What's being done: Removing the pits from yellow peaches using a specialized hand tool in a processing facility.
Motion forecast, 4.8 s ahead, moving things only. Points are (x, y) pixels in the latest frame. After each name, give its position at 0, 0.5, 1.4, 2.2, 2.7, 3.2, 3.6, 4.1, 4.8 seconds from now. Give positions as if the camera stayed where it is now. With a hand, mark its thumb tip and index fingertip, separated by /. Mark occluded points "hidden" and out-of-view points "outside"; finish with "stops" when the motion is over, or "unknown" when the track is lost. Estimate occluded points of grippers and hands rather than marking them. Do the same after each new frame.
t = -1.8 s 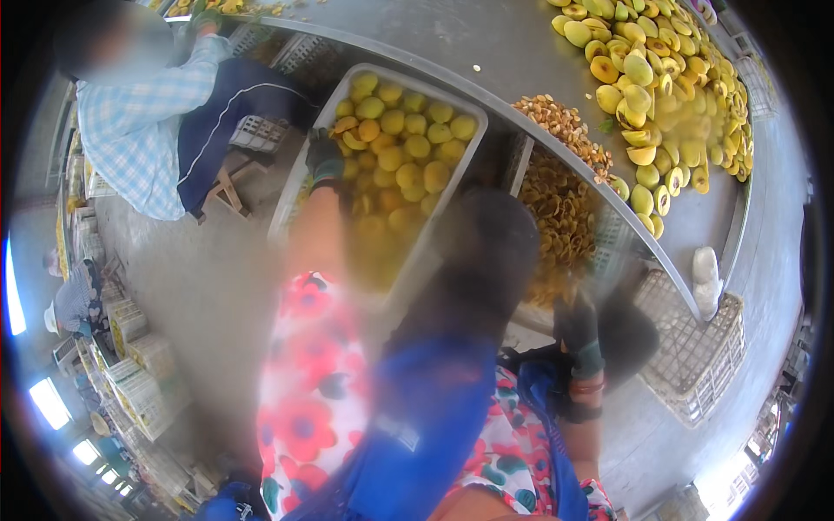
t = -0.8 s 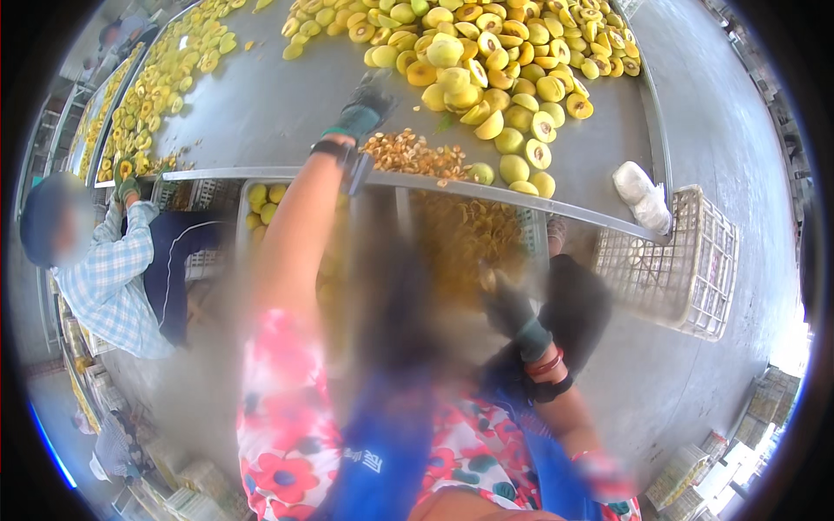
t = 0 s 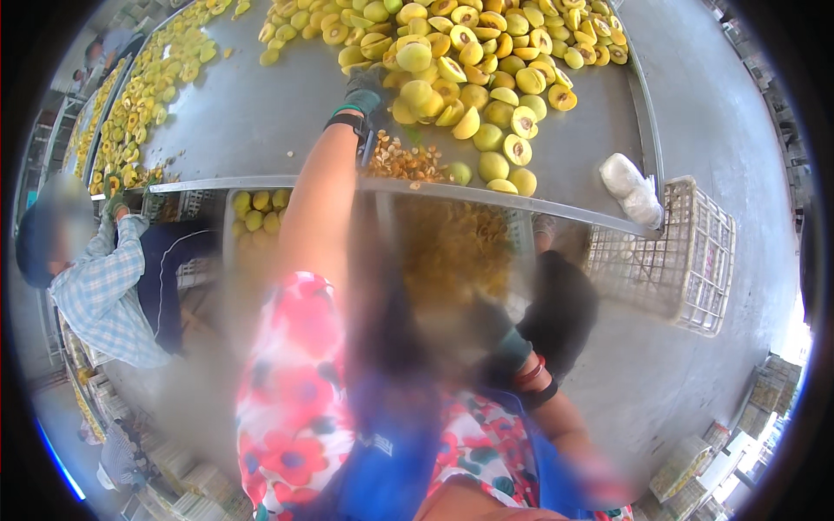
wooden-handled pitting knife: hidden hidden (477, 306) (493, 349) (475, 376) (482, 346) (474, 308) (442, 306) (487, 299)
yellow peach half: hidden hidden (452, 146) (479, 347) (485, 354) (377, 275) hidden hidden hidden
left hand: (399, 93)/(388, 71) (408, 90)/(407, 67) (457, 150)/(460, 121) (463, 333)/(497, 309) (477, 345)/(502, 326) (350, 277)/(342, 250) (260, 262)/(253, 258) (265, 254)/(253, 253) (446, 139)/(453, 117)
right hand: (454, 309)/(465, 300) (456, 315)/(467, 305) (459, 326)/(467, 315) (475, 364)/(492, 349) (462, 391)/(452, 381) (476, 365)/(474, 353) (481, 326)/(474, 311) (465, 321)/(461, 299) (484, 315)/(483, 292)

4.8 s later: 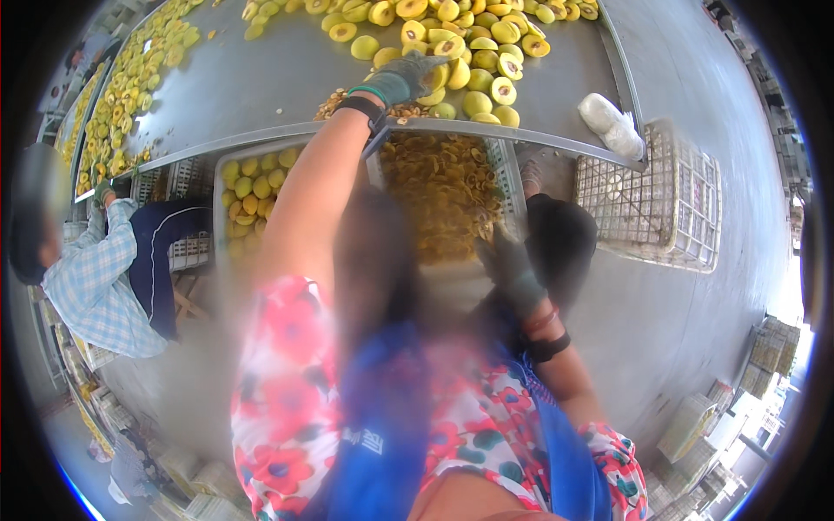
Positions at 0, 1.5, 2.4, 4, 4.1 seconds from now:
wooden-handled pitting knife: (485, 232) (482, 260) (486, 231) (481, 219) (479, 219)
yellow peach half: (434, 74) (485, 234) (304, 190) hidden hidden
yellow peach half: hidden (372, 99) (372, 99) (376, 83) (377, 83)
left hand: (433, 85)/(438, 65) (480, 231)/(494, 208) (283, 209)/(304, 187) (384, 85)/(378, 74) (386, 87)/(379, 78)
right hand: (483, 249)/(480, 226) (471, 281)/(457, 267) (478, 248)/(474, 250) (480, 235)/(477, 228) (477, 234)/(475, 227)

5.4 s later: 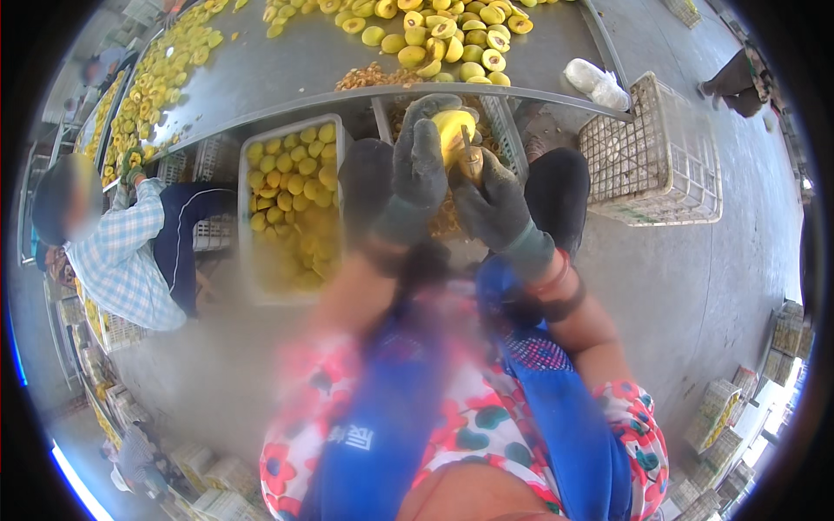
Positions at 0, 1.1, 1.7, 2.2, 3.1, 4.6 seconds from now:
wooden-handled pitting knife: (470, 159) (468, 182) (456, 197) (448, 194) (444, 154) (491, 159)
yellow peach half: (452, 134) (459, 147) (449, 167) (430, 161) (318, 174) hidden
left hand: (428, 122)/(452, 104) (430, 124)/(467, 122) (427, 119)/(474, 152) (406, 111)/(454, 137) (345, 186)/(330, 164) (296, 119)/(282, 108)
right hand: (458, 173)/(454, 164) (460, 202)/(450, 200) (446, 218)/(442, 207) (446, 218)/(441, 208) (437, 168)/(430, 167) (474, 165)/(477, 151)

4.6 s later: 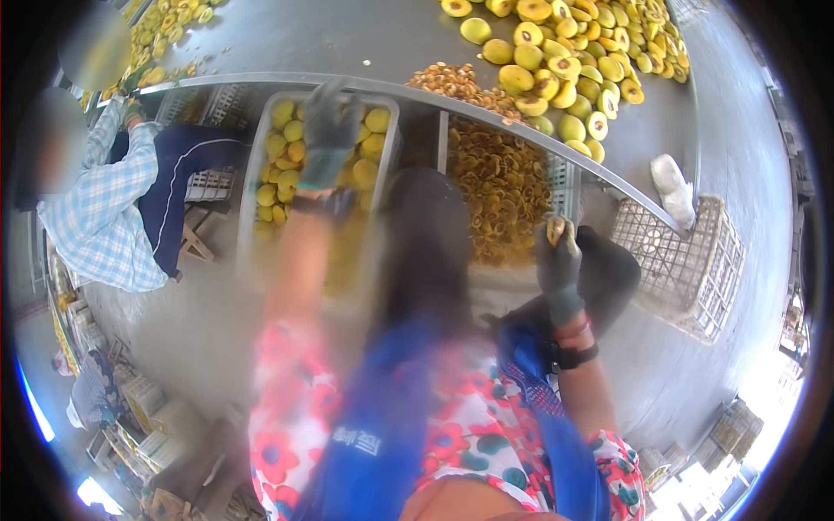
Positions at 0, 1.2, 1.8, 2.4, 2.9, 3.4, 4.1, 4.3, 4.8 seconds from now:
wooden-handled pitting knife: (555, 232) (624, 247) (588, 257) (570, 268) (575, 276) (575, 288) (548, 284) (542, 285) (545, 309)
yellow peach half: hidden (573, 201) (556, 227) (581, 264) (590, 275) (589, 276) (577, 274) (578, 282) (572, 291)
left hand: (347, 105)/(332, 83) (564, 232)/(587, 173) (556, 244)/(561, 191) (577, 274)/(583, 230) (586, 298)/(588, 243) (582, 282)/(592, 241) (580, 258)/(586, 239) (578, 261)/(584, 249) (584, 271)/(586, 265)
right hand: (536, 231)/(542, 216) (598, 245)/(634, 221) (574, 270)/(590, 248) (551, 281)/(562, 263) (556, 287)/(563, 266) (552, 309)/(552, 293) (530, 312)/(525, 288) (528, 304)/(524, 288) (529, 337)/(526, 320)

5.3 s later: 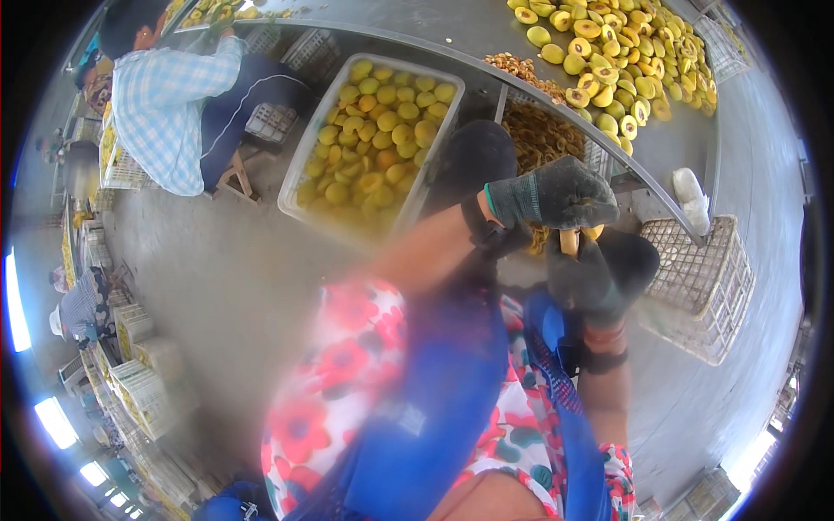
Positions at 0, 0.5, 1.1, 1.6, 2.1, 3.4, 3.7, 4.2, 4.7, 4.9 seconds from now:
wooden-handled pitting knife: (569, 240) (556, 232) (576, 203) (569, 206) (561, 205) (555, 117) (555, 120) (551, 119) (602, 201) (596, 208)
yellow peach half: (592, 229) (577, 218) (481, 89) (380, 111) (354, 123) (498, 117) (499, 109) (492, 112) (338, 112) (326, 121)
left hand: (605, 210)/(608, 212) (592, 198)/(588, 202) (476, 84)/(471, 67) (380, 119)/(371, 102) (352, 130)/(351, 108) (533, 139)/(494, 90) (531, 130)/(493, 85) (523, 133)/(486, 81) (353, 111)/(326, 97) (342, 121)/(319, 102)
right hand: (558, 260)/(551, 235) (551, 250)/(546, 231) (564, 229)/(561, 216) (557, 218)/(554, 214) (550, 213)/(549, 207) (522, 129)/(531, 105) (527, 133)/(533, 107) (523, 113)/(533, 105) (590, 203)/(592, 194) (586, 213)/(588, 205)

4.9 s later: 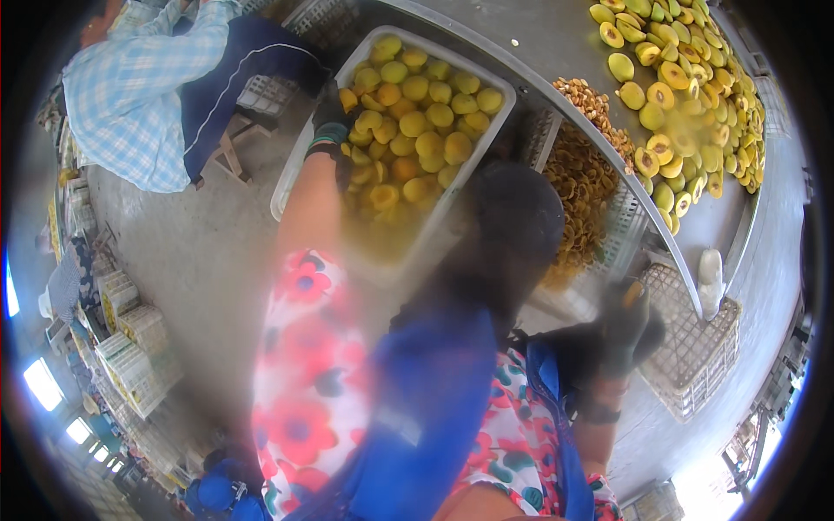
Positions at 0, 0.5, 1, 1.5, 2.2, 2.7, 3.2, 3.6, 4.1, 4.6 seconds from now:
wooden-handled pitting knife: (632, 294) (633, 300) (623, 299) (655, 309) (734, 418) hidden hidden (703, 409) (646, 362) (630, 353)
yellow peach half: (631, 95) (631, 95) (631, 95) (639, 100) (700, 215) (699, 271) (689, 329) (674, 378) (664, 356) (662, 353)
left hand: (366, 103)/(340, 76) (382, 93)/(371, 70) (379, 78)/(371, 64) (633, 105)/(647, 89) (696, 224)/(702, 208) (622, 395)/(628, 390) (610, 406)/(620, 397) (663, 395)/(688, 376) (670, 364)/(687, 331) (667, 342)/(677, 327)
right hand: (621, 296)/(626, 288) (621, 292)/(624, 283) (612, 292)/(617, 288) (643, 303)/(653, 296) (747, 406)/(759, 390) unknown

